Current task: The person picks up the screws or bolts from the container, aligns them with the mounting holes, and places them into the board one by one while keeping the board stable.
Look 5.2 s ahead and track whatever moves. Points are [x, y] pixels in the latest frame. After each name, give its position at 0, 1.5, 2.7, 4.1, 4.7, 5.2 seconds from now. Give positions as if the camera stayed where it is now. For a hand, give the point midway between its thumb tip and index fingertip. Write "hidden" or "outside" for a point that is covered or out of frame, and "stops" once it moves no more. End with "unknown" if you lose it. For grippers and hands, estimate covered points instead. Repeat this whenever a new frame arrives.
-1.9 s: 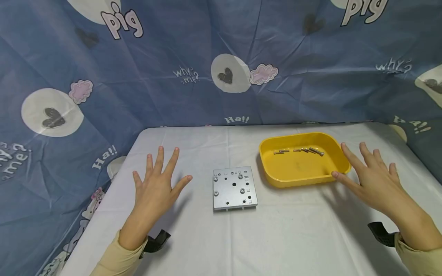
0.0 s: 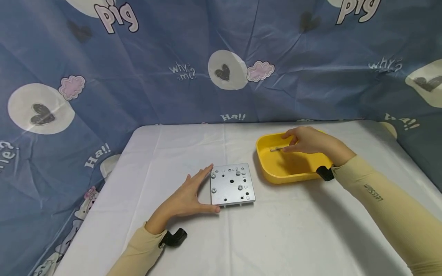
small silver screw: [275, 150] hidden hidden [283, 159] stops
right hand: [278, 146] [267, 155] [280, 160] [283, 162] stops

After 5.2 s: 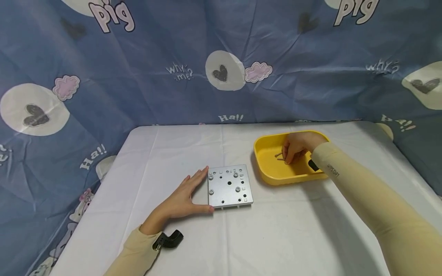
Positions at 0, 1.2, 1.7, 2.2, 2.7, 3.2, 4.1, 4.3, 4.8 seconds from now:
small silver screw: [281, 159] [282, 160] [286, 159] [283, 150] [272, 149] [260, 151] [240, 164] [240, 166] [240, 168]
right hand: [281, 162] [283, 162] [285, 157] [279, 148] [266, 144] [253, 147] [237, 159] [237, 162] [237, 164]

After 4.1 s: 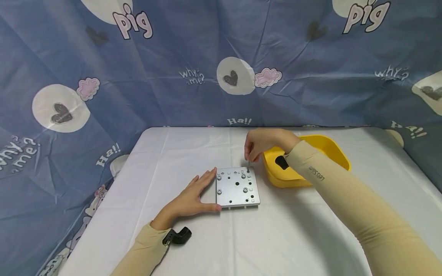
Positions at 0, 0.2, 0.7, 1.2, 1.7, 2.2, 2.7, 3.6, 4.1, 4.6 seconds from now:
right hand: [246, 161] [245, 163] [245, 165] [244, 166] [244, 167] [248, 164] [251, 158] [269, 148] [274, 152] [275, 157]

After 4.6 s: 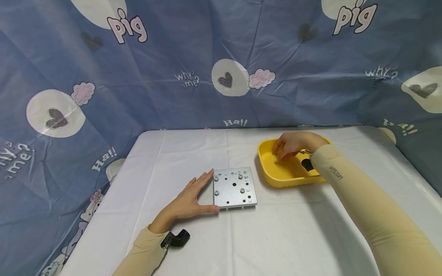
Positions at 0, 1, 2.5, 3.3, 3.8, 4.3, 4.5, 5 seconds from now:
small silver screw: [278, 156] [279, 159] [284, 163] [284, 157] [279, 153] [274, 150] [270, 150] [261, 150]
right hand: [271, 157] [278, 163] [287, 164] [283, 157] [278, 151] [272, 147] [268, 147] [259, 148]

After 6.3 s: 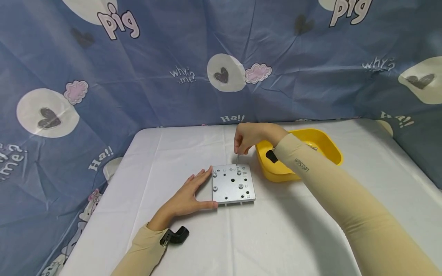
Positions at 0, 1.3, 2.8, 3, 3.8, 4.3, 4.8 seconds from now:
small silver screw: [238, 159] [230, 167] stops
right hand: [235, 154] [227, 164] [239, 153] [241, 152] [251, 147] [259, 144] [271, 144]

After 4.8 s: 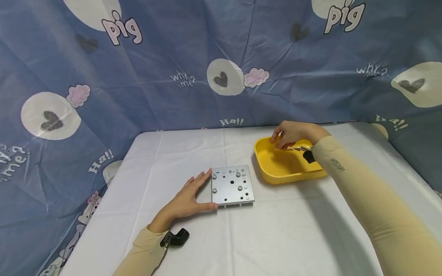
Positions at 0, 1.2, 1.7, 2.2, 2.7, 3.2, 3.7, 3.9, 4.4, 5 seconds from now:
small dark metal screw: [290, 149] [289, 149] [289, 150] [289, 151] [289, 152] [287, 155] [285, 157] stops
right hand: [269, 146] [286, 151] [285, 152] [285, 153] [287, 153] [286, 155] [284, 158] stops

